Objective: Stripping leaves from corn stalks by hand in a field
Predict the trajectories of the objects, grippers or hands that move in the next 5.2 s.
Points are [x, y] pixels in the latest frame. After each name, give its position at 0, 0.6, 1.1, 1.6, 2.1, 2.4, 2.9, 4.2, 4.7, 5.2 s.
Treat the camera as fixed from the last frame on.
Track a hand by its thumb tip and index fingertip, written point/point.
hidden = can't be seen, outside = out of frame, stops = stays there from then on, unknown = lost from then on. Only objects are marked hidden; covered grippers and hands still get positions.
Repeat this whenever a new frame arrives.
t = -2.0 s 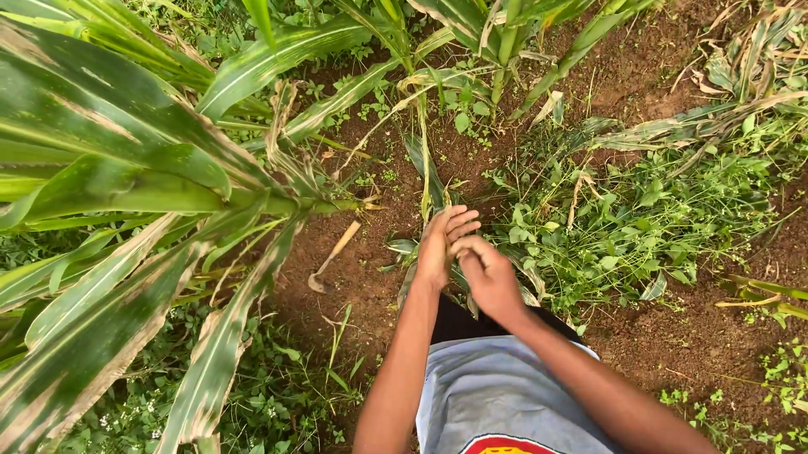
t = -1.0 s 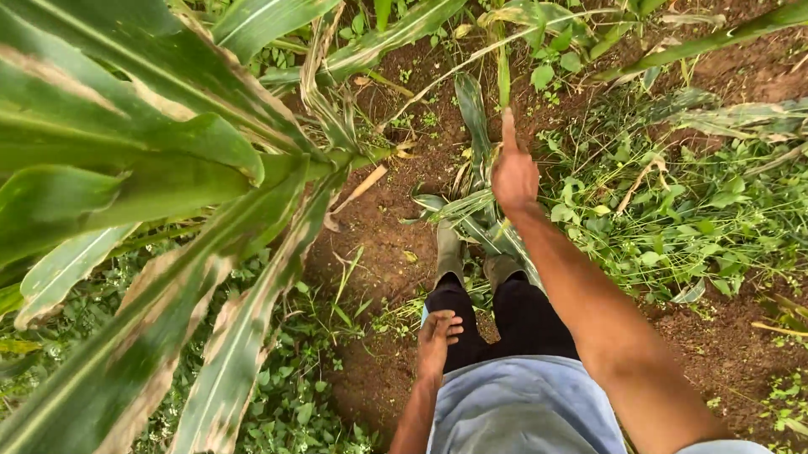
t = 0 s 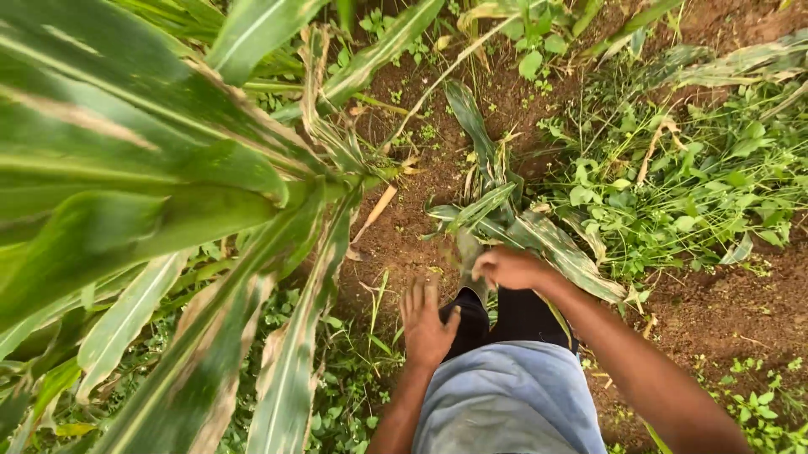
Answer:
narrow yellow-green corn leaf: [545, 303] [465, 275] hidden hidden hidden hidden hidden hidden hidden hidden
long green corn leaf with dry edges: [293, 359] [293, 359] [293, 359] [264, 417] [399, 338] [428, 276] [429, 257] [442, 250] [481, 318] [462, 256]
left hand: [456, 308]/[436, 273] [455, 309]/[439, 277] [409, 262]/[406, 248] [303, 264]/[249, 271] [374, 310]/[349, 277] [425, 282]/[408, 254] [446, 287]/[428, 261] [460, 277]/[430, 264] [488, 329]/[474, 314] [465, 283]/[446, 262]
right hand: [484, 267]/[475, 280] [502, 234]/[495, 212] [532, 194]/[521, 183] [609, 177]/[598, 182] [614, 212]/[609, 206] [623, 215]/[614, 212] [646, 205]/[637, 200] [335, 199]/[315, 211] [331, 214]/[327, 195] [478, 241]/[477, 236]

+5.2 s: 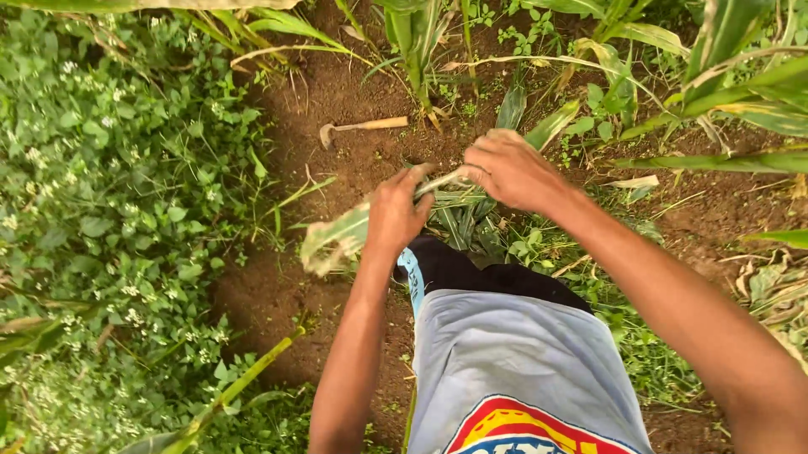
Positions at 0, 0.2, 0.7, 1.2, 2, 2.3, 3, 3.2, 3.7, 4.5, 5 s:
long green corn leaf with dry edges: [439, 183] [454, 150] [469, 176] [485, 173] hidden hidden hidden hidden hidden hidden hidden
withered tan corn leaf: hidden hidden outside outside outside [500, 51] [543, 105] [549, 111] [467, 202] [493, 146] [449, 200]
left hand: [427, 197]/[431, 171] [445, 164]/[445, 168] [455, 133]/[451, 135] [438, 45]/outside outside outside outside outside outside [450, 175]/[455, 171] [413, 160]/[416, 170]
right hand: [468, 175]/[468, 174] [489, 140]/[494, 152] [499, 165]/[494, 158] [502, 113]/[500, 109] [454, 48]/[428, 22] [445, 114]/[446, 109] [458, 168]/[455, 179] [453, 157]/[459, 162] [466, 234]/[458, 236] [562, 98]/[539, 107] [476, 182]/[469, 164]

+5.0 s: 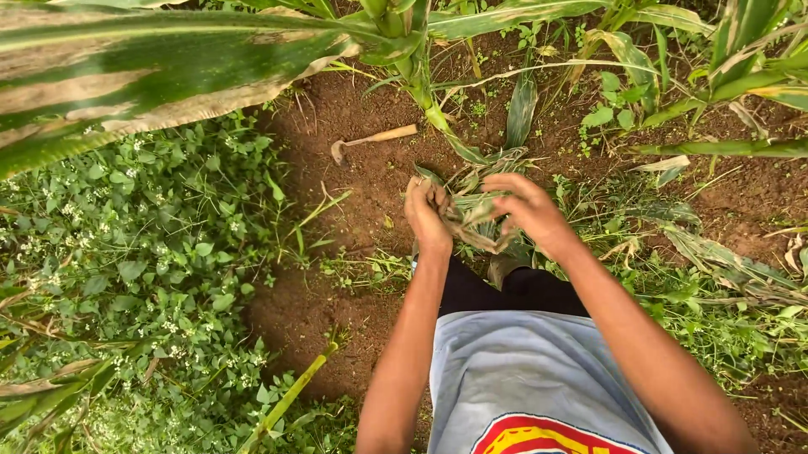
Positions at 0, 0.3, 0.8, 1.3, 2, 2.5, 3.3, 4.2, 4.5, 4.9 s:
withered tan corn leaf: [470, 227] [492, 232] hidden hidden hidden hidden hidden hidden hidden hidden
short green leaf sheath: [452, 136] [452, 136] [452, 136] [440, 114] [438, 119] [498, 218] hidden hidden hidden hidden
broad green corn leaf with tan blotches: [133, 76] [133, 76] [133, 76] outside outside [203, 3] [9, 68] [64, 251] [170, 314] [336, 204]
left hand: [428, 181]/[432, 191] [472, 202]/[478, 200] [400, 87]/[394, 99] outside outside/[361, 1] [383, 5]/[374, 38] [418, 194]/[429, 195] [365, 304]/[372, 285] [280, 196]/[248, 156] [327, 194]/[322, 157]
right hand: [495, 200]/[485, 181] [526, 182]/[520, 176] [496, 160]/[500, 153] [429, 133]/[445, 127] [435, 150]/[439, 167] [503, 226]/[500, 240] [581, 260]/[594, 245] [312, 162]/[278, 95] [337, 189]/[291, 133] [370, 171]/[336, 129]

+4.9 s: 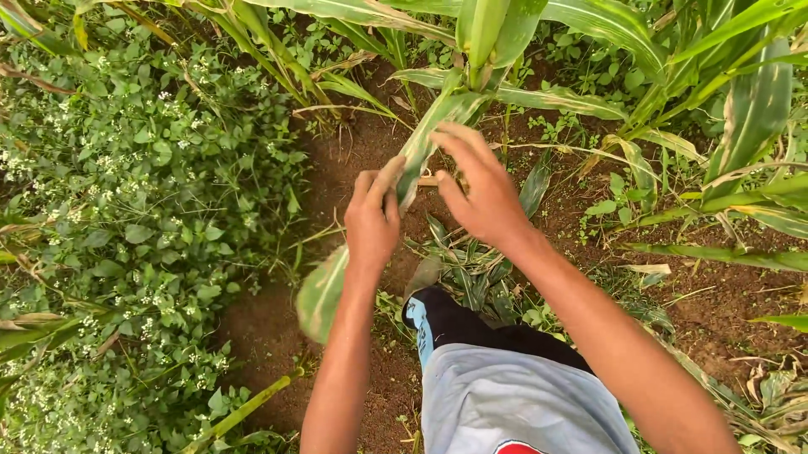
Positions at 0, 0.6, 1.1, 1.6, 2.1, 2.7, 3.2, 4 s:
broad green corn leaf with tan blotches: [385, 208] [420, 155] [432, 185] [421, 261] [333, 210] [418, 253] [378, 204] [464, 249]
left hand: [391, 192]/[401, 159] [439, 112]/[443, 122] [430, 173]/[435, 186] [409, 266]/[410, 278] [264, 215]/[293, 201] [327, 226]/[353, 223] [415, 227]/[390, 231] [412, 298]/[416, 298]
right hand: [444, 175]/[429, 135] [517, 254]/[510, 240] [522, 331]/[519, 324] [483, 251]/[486, 236] [422, 273]/[416, 297] [455, 236]/[450, 238] [428, 286]/[426, 237] [499, 278]/[504, 251]

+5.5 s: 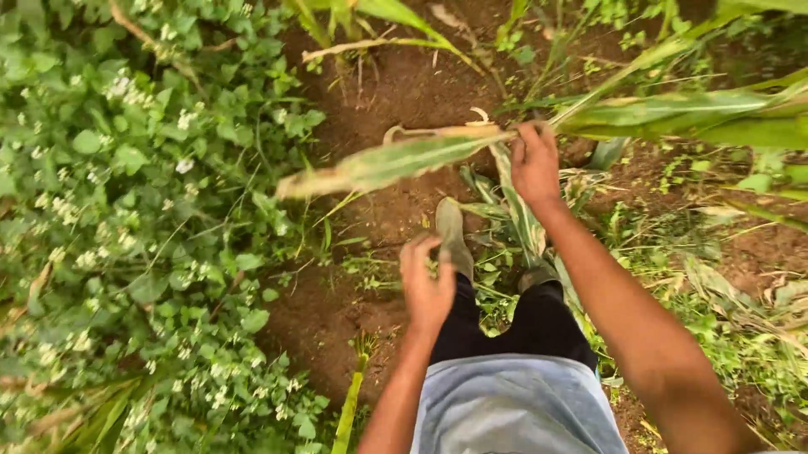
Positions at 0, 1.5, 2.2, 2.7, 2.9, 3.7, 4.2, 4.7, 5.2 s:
slender pale green corn leaf: [404, 159] [373, 191] [363, 193] [394, 177] [462, 162] [511, 235] stops
left hand: [445, 251]/[441, 240] [355, 222]/[368, 240] [301, 224]/[331, 234] [339, 200]/[348, 199] [370, 216]/[377, 215] [450, 220]/[456, 221] [412, 244]/[416, 243] [414, 244]/[421, 242] [425, 241]/[431, 239]
right hand: [519, 137]/[508, 126] [565, 86]/[542, 52] [395, 264]/[368, 227] [436, 238]/[431, 204] [506, 226]/[503, 202] [758, 124]/outside [762, 70]/outside outside [763, 100]/[746, 88]

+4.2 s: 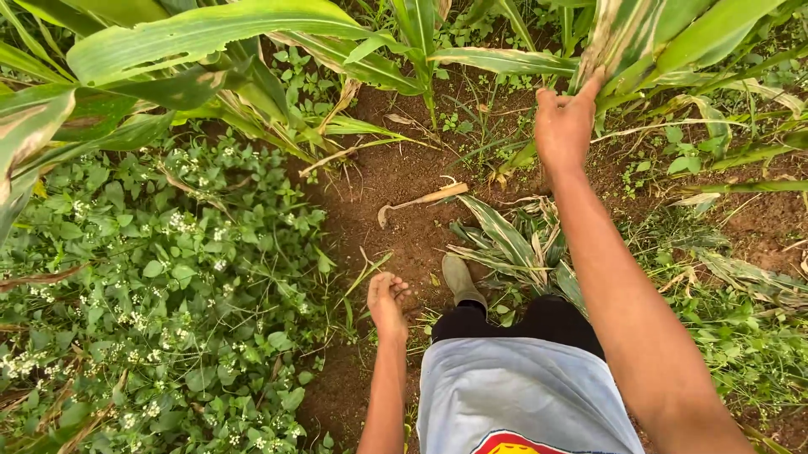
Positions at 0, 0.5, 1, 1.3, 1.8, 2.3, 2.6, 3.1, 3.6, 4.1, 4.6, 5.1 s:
large green corn leaf with dry tan tip: [619, 35] [624, 22] [463, 44] [460, 214] [423, 237] [389, 220] [338, 156] [368, 251] [398, 290] [350, 306] [461, 255] [508, 272]
left hand: [390, 277]/[392, 275] [394, 279]/[399, 275] [399, 272]/[404, 269] [400, 277]/[404, 276] [394, 298]/[397, 297] [382, 323]/[387, 323] [382, 338]/[387, 336] [390, 340]/[396, 340] [391, 309]/[375, 297] [372, 248]/[333, 241] [388, 258]/[382, 252] [399, 368]/[404, 370]
right hand: [543, 92]/[608, 71] [564, 68]/[650, 39] [556, 107]/[545, 104] [516, 171]/[526, 169] [498, 165]/[508, 170] [490, 179]/[497, 192] [489, 166]/[496, 182] [464, 277]/[479, 271] [442, 258]/[436, 245] [418, 271]/[406, 256] [493, 243]/[470, 223] [546, 282]/[558, 250]

